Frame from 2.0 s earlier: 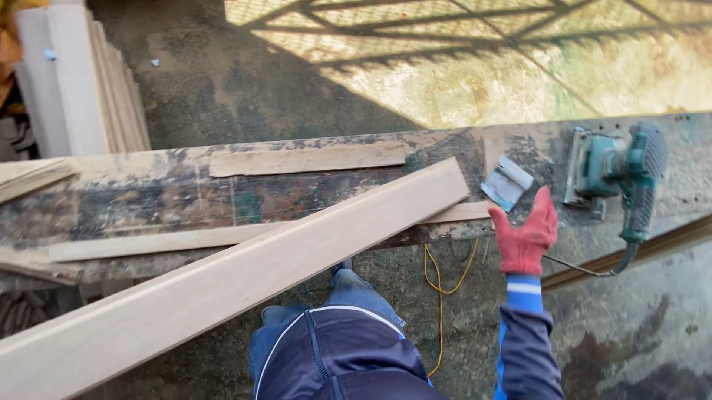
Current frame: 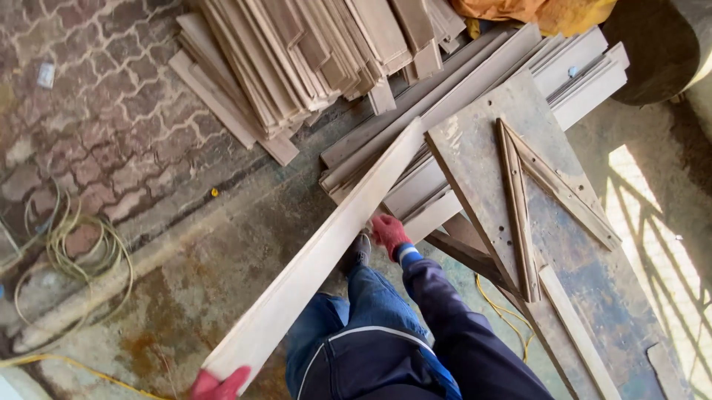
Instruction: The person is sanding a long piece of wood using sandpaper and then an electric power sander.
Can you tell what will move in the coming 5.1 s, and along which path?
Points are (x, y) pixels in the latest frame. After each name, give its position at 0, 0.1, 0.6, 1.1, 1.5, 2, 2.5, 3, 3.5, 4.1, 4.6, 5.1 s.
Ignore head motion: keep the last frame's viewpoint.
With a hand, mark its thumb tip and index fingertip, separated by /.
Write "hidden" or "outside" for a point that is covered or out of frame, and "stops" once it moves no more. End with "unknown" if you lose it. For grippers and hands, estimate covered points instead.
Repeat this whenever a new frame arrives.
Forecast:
long pale wooden plank: (317, 256) (333, 203) (412, 108) (426, 108) (451, 115) (482, 114) hidden hidden hidden hidden hidden hidden
left hand: (248, 359)/(238, 337) (260, 323)/(250, 308) (329, 204)/(325, 203) (320, 205)/(306, 205) (319, 189)/(320, 192) (331, 193)/(331, 194) (391, 233)/(390, 233) outside outside outside outside outside
right hand: (371, 218)/(370, 224) (369, 211)/(365, 217) (346, 201)/(336, 201) (342, 212)/(335, 211) (374, 195)/(369, 195) (382, 236)/(378, 235) (410, 389)/(409, 381) outside outside outside outside outside

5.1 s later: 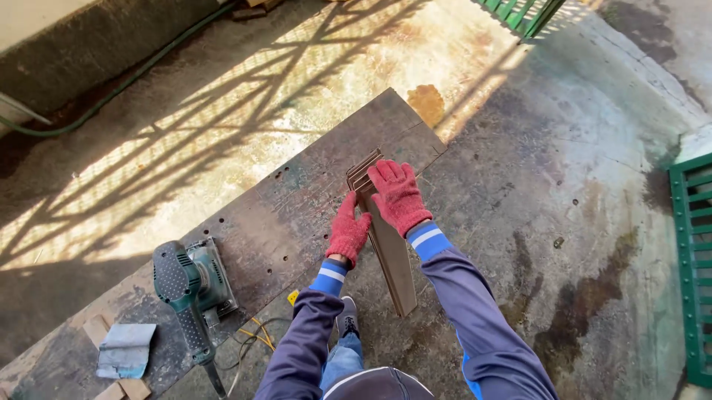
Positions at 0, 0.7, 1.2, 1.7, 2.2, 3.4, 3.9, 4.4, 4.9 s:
long pale wooden plank: (389, 247) (381, 253) (385, 251) (438, 290) outside outside outside outside outside
left hand: (367, 212)/(354, 190) (363, 205)/(340, 187) (380, 207)/(350, 190) (465, 319)/(452, 306) unknown
right hand: (375, 199)/(370, 168) (380, 205)/(367, 167) (376, 193)/(384, 165) (477, 317)/(464, 307) outside outside outside (126, 384)/(145, 368) (35, 340)/(70, 323)

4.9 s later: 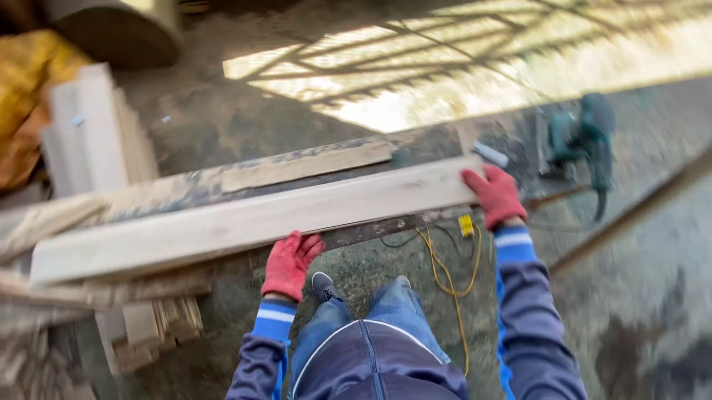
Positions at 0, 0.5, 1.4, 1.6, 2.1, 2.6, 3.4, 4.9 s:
long pale wooden plank: (261, 220) (265, 226) (271, 233) (279, 221) (249, 251) stops
teal electric power sander: (576, 141) (576, 141) (576, 141) (576, 141) (576, 141) (586, 139) (644, 179) (435, 176)
curled blue-grey sandpaper piece: (491, 156) (491, 156) (491, 156) (491, 156) (491, 156) (534, 168) (517, 169) (517, 169)
left hand: (298, 233)/(295, 238) (302, 214)/(288, 197) (321, 206)/(300, 185) (323, 205)/(304, 181) (357, 206)/(345, 178) (515, 205)/(508, 178) (504, 221)/(499, 195) (491, 206)/(472, 209)
right hand: (467, 174)/(476, 175) (440, 194)/(452, 178) (393, 214)/(402, 185) (391, 211)/(405, 187) (574, 187)/(614, 175) (581, 164)/(592, 169) (642, 218)/(639, 206) (443, 222)/(458, 206)

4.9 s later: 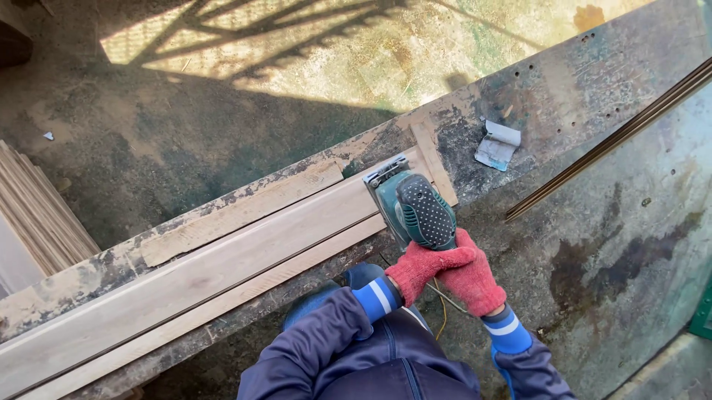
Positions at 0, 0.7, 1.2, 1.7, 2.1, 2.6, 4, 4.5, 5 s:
teal electric power sander: (412, 206) (391, 211) (353, 220) (310, 242) (311, 236) (373, 195) (234, 269) (128, 335) (209, 275)
left hand: (486, 257)/(455, 236) (463, 226)/(449, 227) (413, 194)/(424, 200) (356, 200)/(376, 202) (356, 192)/(372, 194) (435, 177)/(440, 176) (289, 236)/(312, 234) (175, 279)/(220, 276) (274, 230)/(303, 240)
right hand: (427, 259)/(440, 233) (430, 247)/(427, 219) (417, 227)/(397, 201) (371, 236)/(348, 214) (376, 228)/(353, 209) (440, 203)/(428, 181) (293, 269)/(289, 247) (188, 319)/(185, 297) (229, 293)/(246, 265)

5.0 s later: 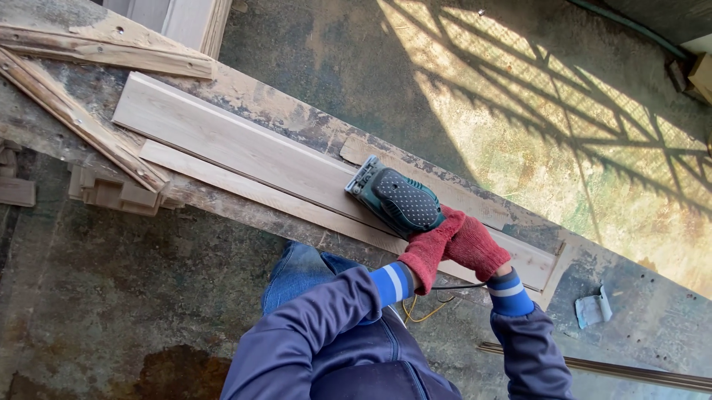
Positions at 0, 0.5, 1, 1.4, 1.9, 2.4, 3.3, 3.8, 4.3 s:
teal electric power sander: (397, 198) (424, 214) (334, 178) (224, 142) (131, 101) (114, 105) (135, 113) (250, 152) (364, 205)
left hand: (460, 210)/(435, 231) (491, 227)/(471, 246) (398, 182)/(394, 205) (285, 138)/(298, 167) (180, 89)/(213, 127) (171, 85)/(206, 127) (181, 98)/(215, 130) (318, 156)/(320, 181) (427, 218)/(419, 237)
right hand: (420, 228)/(428, 217) (451, 254)/(449, 234) (361, 212)/(362, 191) (248, 166)/(260, 159) (159, 128)/(178, 121) (142, 129)/(163, 118) (168, 141)/(187, 126) (263, 180)/(275, 170) (378, 245)/(386, 229)

